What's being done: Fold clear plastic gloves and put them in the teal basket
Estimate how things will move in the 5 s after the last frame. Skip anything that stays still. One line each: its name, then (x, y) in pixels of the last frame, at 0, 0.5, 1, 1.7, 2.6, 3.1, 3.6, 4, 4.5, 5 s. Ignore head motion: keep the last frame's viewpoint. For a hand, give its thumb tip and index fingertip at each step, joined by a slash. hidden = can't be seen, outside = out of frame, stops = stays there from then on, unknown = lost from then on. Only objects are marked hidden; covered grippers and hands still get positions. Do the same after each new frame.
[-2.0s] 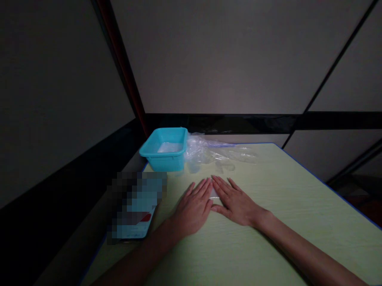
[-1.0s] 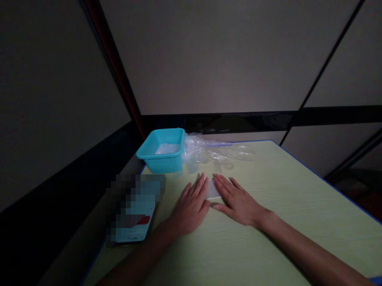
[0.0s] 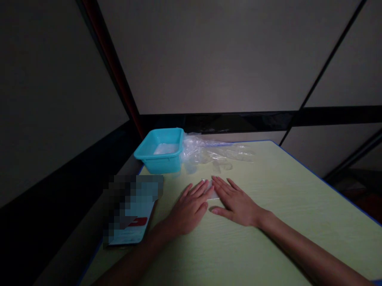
left hand: (204, 203)/(214, 186) (199, 198)/(205, 179) (198, 203)/(204, 178) (209, 193)/(208, 196) (207, 187)/(208, 192) (207, 188)/(206, 193) (207, 186)/(206, 192) (207, 187)/(207, 192) (207, 187)/(205, 193) (211, 208)/(214, 192)
right hand: (212, 213)/(211, 182) (225, 200)/(222, 201) (220, 194)/(215, 195) (223, 188)/(222, 175) (219, 192)/(216, 186) stops

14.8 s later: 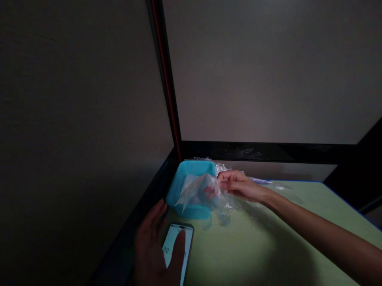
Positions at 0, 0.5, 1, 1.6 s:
folded clear plastic glove: (200, 191) (224, 224) (224, 232) (227, 258)
left hand: (179, 228)/(160, 209) (218, 245)/(223, 219) (219, 239)/(217, 218) (217, 234)/(213, 246)
right hand: (220, 186)/(219, 188) (233, 217)/(231, 214) (226, 223)/(226, 218) (224, 242)/(229, 240)

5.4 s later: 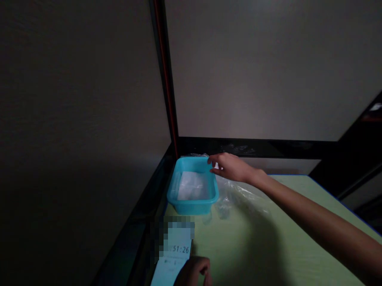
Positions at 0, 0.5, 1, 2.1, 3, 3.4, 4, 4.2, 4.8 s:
pile of clear plastic gloves: (230, 191) (230, 191) (231, 185) (230, 196) (274, 253) (286, 239) (298, 233) (290, 223) (309, 212)
right hand: (212, 172)/(208, 167) (249, 179)/(245, 176) (214, 175)/(213, 163) (217, 190)/(213, 181) (255, 232)/(242, 214) (282, 215)/(277, 195) (280, 211)/(273, 191) (287, 216)/(281, 196) (327, 202)/(319, 200)

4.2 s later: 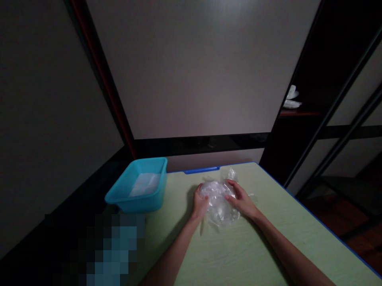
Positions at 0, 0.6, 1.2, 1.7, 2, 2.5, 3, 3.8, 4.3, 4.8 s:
pile of clear plastic gloves: (218, 200) (236, 189) (237, 185) (241, 181) (239, 179) (238, 179) (237, 180) (231, 185) stops
unfolded clear plastic glove: hidden hidden hidden hidden hidden hidden hidden (263, 173) (286, 161) (194, 275)
left hand: (210, 186)/(209, 184) (223, 182)/(220, 180) (235, 194)/(230, 181) (234, 196)/(230, 182) (233, 193)/(228, 179) (228, 189)/(221, 173) (232, 189)/(231, 180) (203, 197)/(200, 187) (194, 216)/(190, 204) (156, 281)/(156, 256)
right hand: (225, 197)/(224, 182) (252, 180)/(250, 179) (243, 183)/(236, 176) (233, 187)/(231, 178) (232, 181)/(231, 174) (257, 172)/(252, 165) (250, 173)/(242, 169) (271, 169)/(259, 166) (295, 168)/(274, 152) outside/(179, 274)

